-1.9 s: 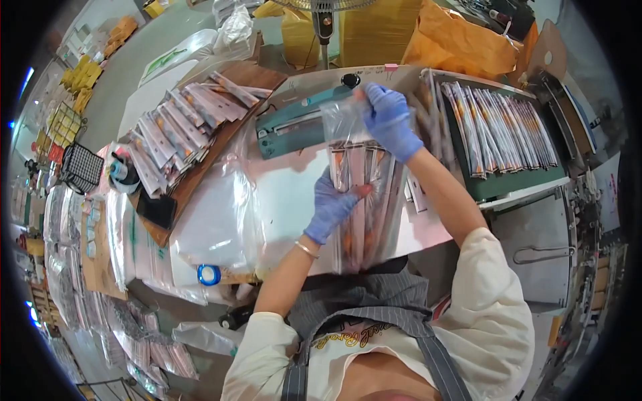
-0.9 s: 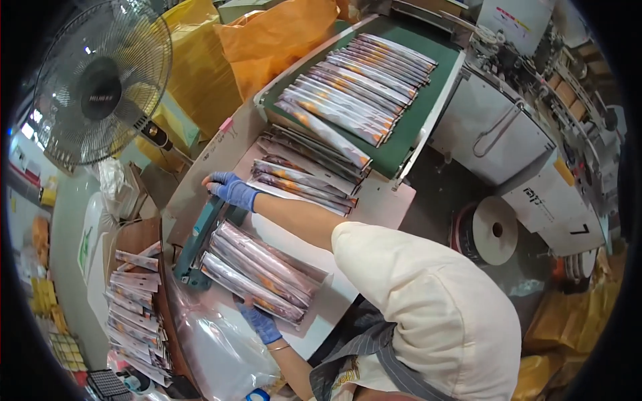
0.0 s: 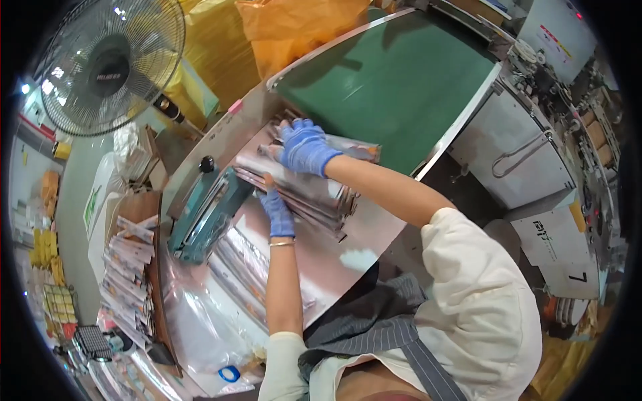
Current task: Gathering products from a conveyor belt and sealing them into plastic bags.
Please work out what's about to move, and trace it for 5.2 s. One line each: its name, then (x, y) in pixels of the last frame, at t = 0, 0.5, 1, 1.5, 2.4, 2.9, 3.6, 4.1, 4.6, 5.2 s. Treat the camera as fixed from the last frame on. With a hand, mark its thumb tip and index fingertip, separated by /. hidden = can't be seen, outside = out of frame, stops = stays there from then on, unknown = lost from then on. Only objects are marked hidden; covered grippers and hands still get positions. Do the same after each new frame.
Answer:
bundle of long wrapped packets: (301, 182) (315, 218) (265, 222) (333, 316) (319, 342) (316, 340) (326, 315) (342, 294) (248, 302) (254, 291)
clear plastic bag: (203, 326) (203, 326) (203, 326) (203, 326) (203, 326) (213, 328) (251, 259) (338, 284) (258, 243) (268, 252)
left hand: (273, 173)/(270, 171) (297, 196)/(283, 183) (276, 258)/(230, 219) (299, 296)/(308, 270) (245, 330)/(253, 331) (233, 342)/(215, 336) (306, 290)/(304, 283) (319, 302)/(313, 293) (189, 250)/(187, 247) (220, 238)/(216, 234)
right hand: (290, 142)/(301, 125) (293, 187)/(294, 187) (289, 272)/(259, 164) (286, 294)/(259, 258) (253, 340)/(262, 340) (259, 320)/(266, 322) (281, 302)/(266, 256) (366, 267)/(356, 267) (277, 205)/(278, 207) (257, 225)/(240, 220)

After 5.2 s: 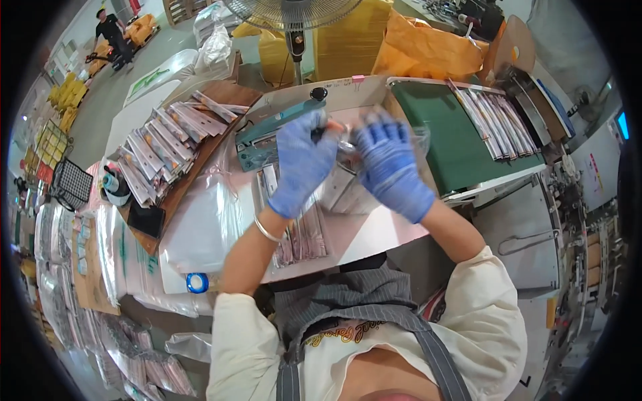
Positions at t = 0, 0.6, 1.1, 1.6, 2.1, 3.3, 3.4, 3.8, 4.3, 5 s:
clear bag filled with long packets: (296, 226) (296, 226) (296, 226) (309, 245) (192, 324) (244, 366) (249, 364) (264, 361) (250, 353) (250, 353)
teal heat sealer with lever: (271, 135) (264, 134) (284, 139) stops
bundle of long wrapped packets: (347, 180) (331, 183) (296, 192) (302, 218) (183, 282) (239, 360) (243, 358) (260, 355) (247, 345) (247, 345)
clear plastic bag: (349, 172) (329, 180) (297, 187) (301, 212) (181, 268) (240, 359) (244, 358) (261, 355) (247, 345) (247, 345)
large translucent plastic sack: (191, 346) (191, 346) (191, 346) (191, 346) (191, 346) (229, 378) (237, 374) (232, 376) (224, 369) (230, 347)
left hand: (341, 133)/(335, 130) (317, 147)/(315, 145) (304, 204)/(262, 190) (310, 247)/(284, 222) (174, 336)/(168, 323) (212, 396)/(196, 383) (223, 394)/(204, 378) outside/(198, 387) (200, 234)/(198, 231) (232, 235)/(221, 225)
right hand: (372, 140)/(372, 126) (297, 79)/(300, 77) (329, 105)/(326, 104) (324, 216)/(335, 193) (231, 319)/(215, 284) (263, 360)/(246, 348) (268, 352)/(251, 339) (285, 345)/(274, 337) (271, 340)/(257, 329) (253, 238)/(255, 237)

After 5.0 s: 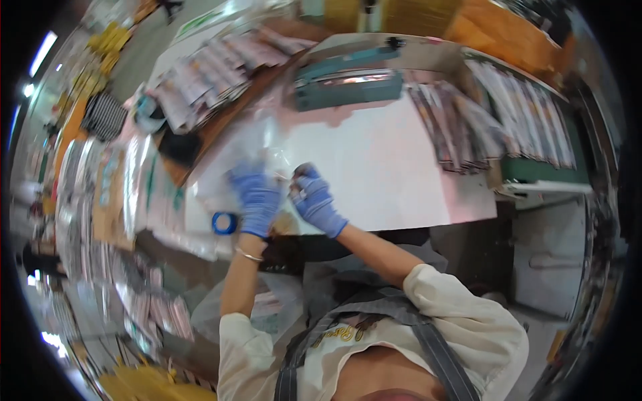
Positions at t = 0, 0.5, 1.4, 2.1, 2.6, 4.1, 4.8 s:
bundle of long wrapped packets: (517, 118) (509, 124) (405, 158) (416, 162) (388, 248) (395, 174) (363, 156)
clear plastic bag: (256, 160) (263, 165) (263, 165) (263, 165) (263, 165) (404, 169) (361, 148)
left hand: (278, 176)/(268, 164) (389, 165)/(387, 147) (426, 141)/(418, 136) (415, 203)/(395, 116) (350, 222)/(349, 220) (385, 166)/(377, 144) (348, 111)/(348, 112)
right hand: (301, 183)/(304, 182) (551, 114)/(555, 122) (437, 134)/(428, 139) (432, 197)/(457, 115) (371, 198)/(357, 198) (407, 163)/(414, 145) (397, 53)/(393, 52)

